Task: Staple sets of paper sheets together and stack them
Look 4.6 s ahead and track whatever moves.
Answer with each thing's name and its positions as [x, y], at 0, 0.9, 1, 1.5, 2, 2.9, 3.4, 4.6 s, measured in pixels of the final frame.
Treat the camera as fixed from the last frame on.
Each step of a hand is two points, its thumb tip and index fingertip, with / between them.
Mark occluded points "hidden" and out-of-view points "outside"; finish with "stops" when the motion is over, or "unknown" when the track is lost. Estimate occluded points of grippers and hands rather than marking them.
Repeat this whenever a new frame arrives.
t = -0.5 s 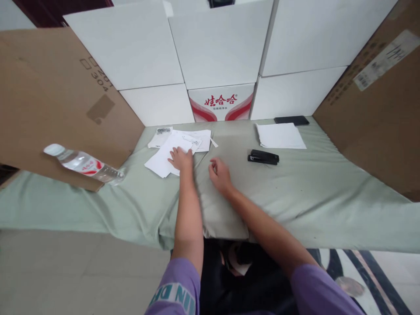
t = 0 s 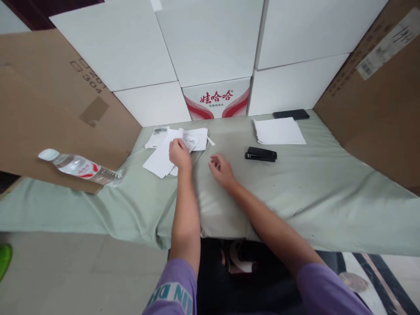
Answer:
set of white paper sheets: [175, 144] [212, 141] [218, 143] [219, 144] [220, 144] [214, 145] [211, 149] [212, 153]
left hand: [179, 141]/[183, 144] [220, 154]/[222, 160] [206, 151]/[209, 153] [180, 156]/[178, 154] [162, 151]/[161, 147] [217, 167]/[216, 151] [197, 154]/[195, 152] [192, 152]/[190, 152]
right hand: [209, 165]/[209, 159] [216, 158]/[215, 158] [220, 156]/[219, 156] [223, 155]/[223, 157] [225, 154]/[225, 156] [217, 156]/[215, 153] [223, 155]/[222, 156] [229, 148]/[231, 144]

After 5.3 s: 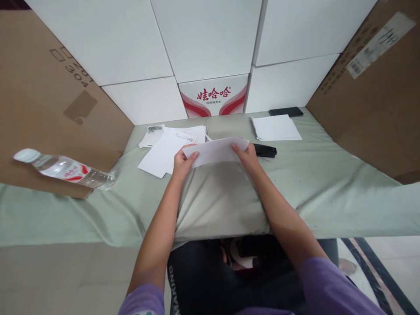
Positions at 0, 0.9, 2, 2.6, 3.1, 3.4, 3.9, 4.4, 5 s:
set of white paper sheets: [215, 151] [217, 160] [213, 142] [216, 158] [221, 187] [229, 192] [237, 178] [236, 180] [243, 178]
left hand: [199, 153]/[196, 149] [204, 162]/[204, 163] [194, 151]/[193, 150] [189, 147]/[205, 151] [216, 171]/[217, 170] [227, 174]/[228, 172] [224, 170]/[220, 173] [225, 174]/[220, 176] [225, 170]/[222, 175]
right hand: [232, 144]/[230, 144] [233, 150]/[228, 152] [230, 147]/[229, 148] [232, 146]/[232, 147] [235, 159]/[237, 163] [237, 166]/[240, 170] [256, 157]/[254, 163] [256, 159]/[255, 163] [274, 137]/[270, 143]

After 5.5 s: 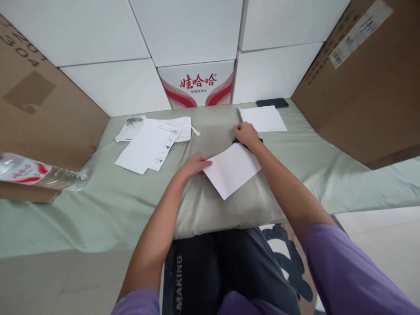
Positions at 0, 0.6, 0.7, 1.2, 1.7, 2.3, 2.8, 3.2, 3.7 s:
left hand: [213, 164]/[211, 170] [212, 163]/[212, 170] [213, 164]/[212, 170] [214, 168]/[213, 174] [215, 169]/[213, 177] [228, 129]/[223, 131] [245, 126]/[246, 132] [240, 128]/[240, 128] [232, 150]/[228, 150]

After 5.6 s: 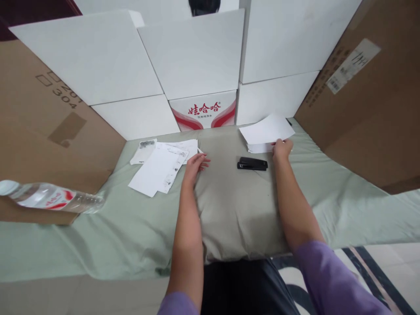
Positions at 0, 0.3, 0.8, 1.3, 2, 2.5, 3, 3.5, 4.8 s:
set of white paper sheets: [164, 166] [164, 166] [164, 166] [162, 163] [164, 162] [166, 162] [197, 153] [201, 156] [205, 150]
left hand: [205, 156]/[207, 156] [206, 156]/[207, 156] [186, 154]/[186, 155] [177, 170]/[167, 164] [180, 166]/[163, 162] [170, 161]/[172, 161] [205, 156]/[206, 158] [177, 154]/[179, 161] [171, 171]/[159, 166]

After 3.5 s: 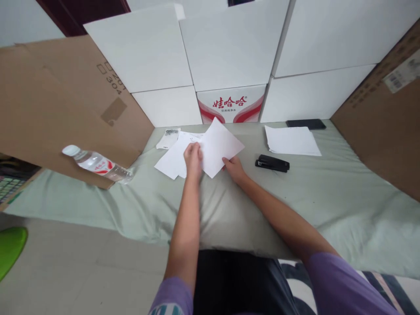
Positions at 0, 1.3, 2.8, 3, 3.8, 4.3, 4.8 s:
set of white paper sheets: [220, 147] [225, 142] [226, 142] [226, 143] [243, 147] [224, 150] [234, 152]
left hand: [198, 143]/[199, 149] [190, 159]/[180, 153] unknown
right hand: [220, 156]/[222, 159] [229, 151]/[231, 150] [229, 149]/[232, 149] [229, 149]/[231, 149] [243, 162]/[241, 162] [241, 164]/[239, 158] [257, 158]/[256, 163]

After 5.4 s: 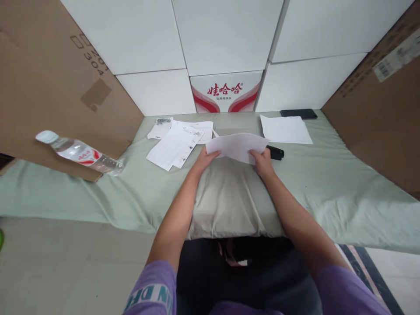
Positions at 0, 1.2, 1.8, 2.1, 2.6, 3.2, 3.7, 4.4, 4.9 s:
set of white paper sheets: [237, 147] [238, 168] [232, 164] [232, 171] [228, 166] [233, 169] [238, 170] [243, 172] [245, 173]
left hand: [220, 149]/[218, 146] [221, 161]/[219, 160] [215, 151]/[214, 154] [218, 154]/[217, 157] [218, 156]/[217, 157] [223, 158]/[222, 158] [225, 161]/[224, 160] [227, 164]/[226, 165] [229, 166]/[228, 165]
right hand: [250, 149]/[251, 150] [254, 147]/[247, 148] [244, 150]/[241, 151] [246, 150]/[243, 151] [245, 153]/[243, 154] [248, 162]/[252, 161] [271, 146]/[272, 153] [258, 139]/[258, 141] [257, 139]/[258, 141]

